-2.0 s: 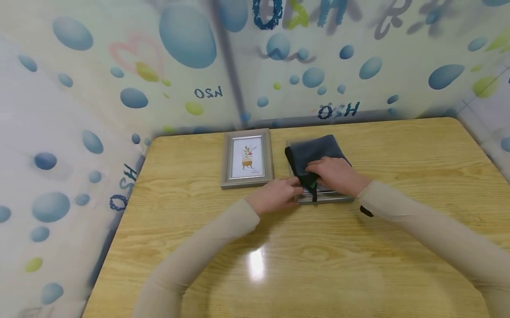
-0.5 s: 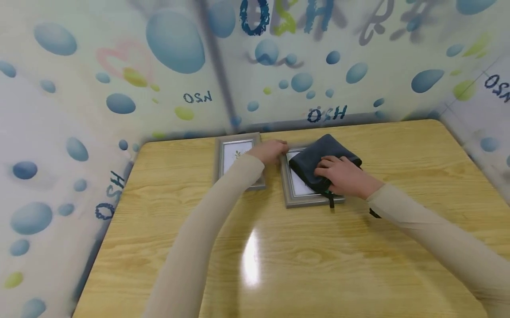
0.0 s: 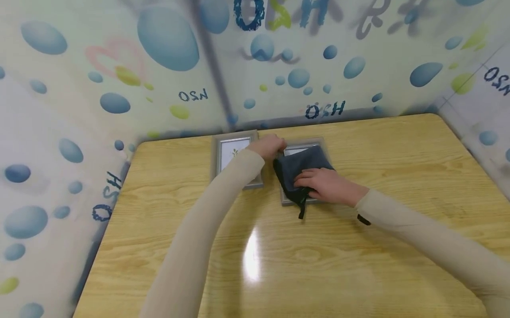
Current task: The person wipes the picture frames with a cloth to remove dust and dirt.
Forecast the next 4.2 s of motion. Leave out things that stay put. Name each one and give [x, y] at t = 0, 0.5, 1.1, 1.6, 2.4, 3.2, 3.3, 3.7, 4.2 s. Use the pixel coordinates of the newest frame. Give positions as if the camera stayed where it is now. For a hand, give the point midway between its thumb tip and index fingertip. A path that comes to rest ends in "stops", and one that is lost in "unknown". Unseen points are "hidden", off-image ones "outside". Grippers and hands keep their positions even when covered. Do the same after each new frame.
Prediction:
dark gray folded cloth: [303, 173] [305, 173] [327, 174] [298, 183] [300, 184] [329, 181] [326, 185] [290, 189] [323, 187]
left hand: [273, 152] [273, 153] [276, 163] [274, 158] [278, 160] [283, 159] [282, 159] [279, 154] [282, 159]
right hand: [297, 189] [299, 189] [325, 192] [296, 201] [302, 206] [333, 202] [328, 204] [292, 208] [326, 203]

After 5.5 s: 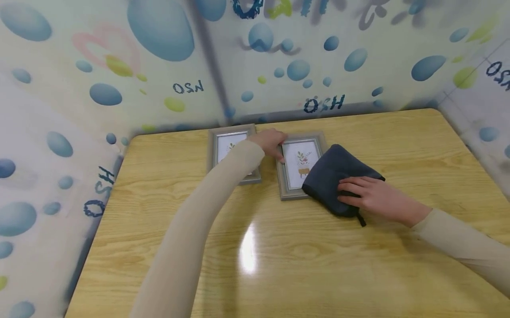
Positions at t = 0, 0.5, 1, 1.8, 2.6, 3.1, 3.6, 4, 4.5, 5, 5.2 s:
dark gray folded cloth: [339, 179] [289, 182] [289, 173] [291, 182] [289, 176] [289, 171] [288, 167] [290, 182] [287, 166] [300, 169] [299, 155]
left hand: [280, 154] [280, 154] [281, 142] [280, 143] [279, 144] [278, 144] [278, 143] [279, 144] [278, 143] [271, 154] [270, 181]
right hand: [343, 199] [287, 202] [282, 187] [284, 197] [277, 194] [271, 188] [270, 186] [274, 204] [271, 187] [302, 173] [303, 153]

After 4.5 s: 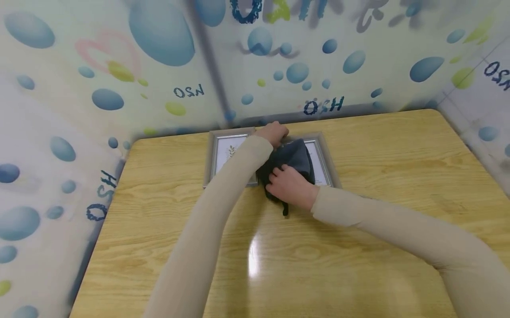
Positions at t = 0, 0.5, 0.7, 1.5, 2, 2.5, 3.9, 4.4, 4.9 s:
dark gray folded cloth: [287, 168] [300, 170] [299, 157] [291, 141] [290, 149] [289, 141] [284, 137] [289, 149] [319, 135]
gray picture frame with plant print: [306, 164] [306, 168] [306, 168] [305, 167] [306, 167] [305, 167] [306, 170] [307, 170] [302, 153]
left hand: [278, 145] [271, 156] [270, 182] [279, 198] [279, 198] [279, 197] [282, 198] [282, 197] [281, 178]
right hand: [271, 189] [302, 174] [303, 155] [283, 151] [285, 162] [277, 147] [273, 148] [287, 163] [327, 130]

